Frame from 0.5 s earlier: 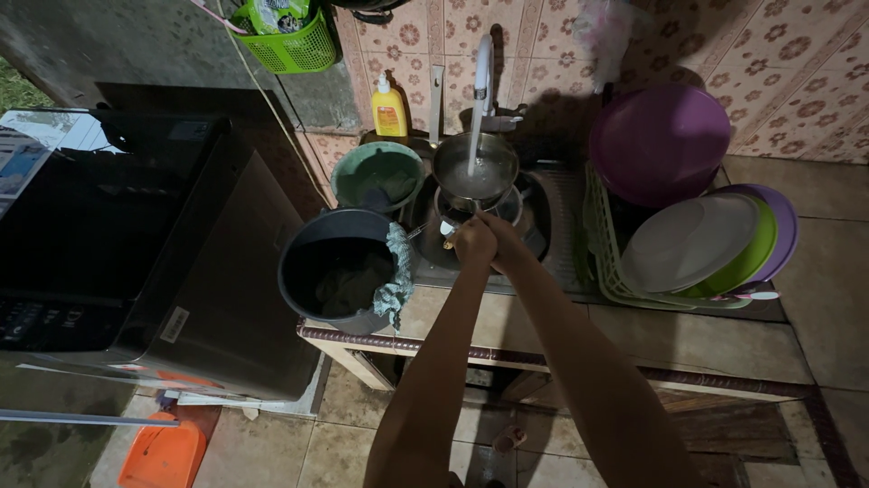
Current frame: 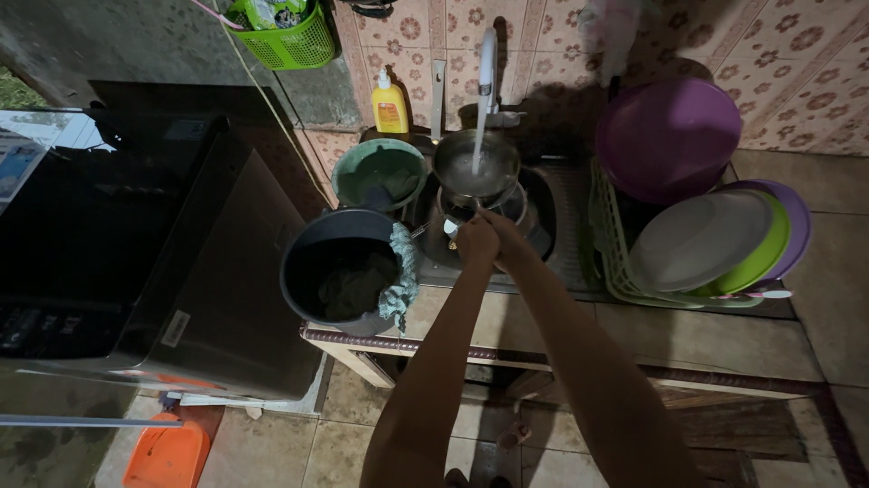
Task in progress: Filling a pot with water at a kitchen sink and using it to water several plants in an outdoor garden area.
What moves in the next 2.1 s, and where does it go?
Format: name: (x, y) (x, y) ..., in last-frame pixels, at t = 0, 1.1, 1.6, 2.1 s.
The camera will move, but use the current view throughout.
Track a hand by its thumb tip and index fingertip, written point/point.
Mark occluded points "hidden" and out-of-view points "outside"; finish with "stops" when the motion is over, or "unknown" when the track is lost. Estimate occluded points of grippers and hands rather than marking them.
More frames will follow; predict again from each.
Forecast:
small steel saucepan with long handle: (477, 165) (490, 183) (492, 180) (500, 185)
left hand: (475, 214)/(481, 227) (496, 236)/(495, 251) (493, 240)/(507, 264) (504, 264)/(499, 258)
right hand: (480, 207)/(471, 220) (531, 170)/(526, 178) (548, 105)/(545, 118) (563, 87)/(553, 110)

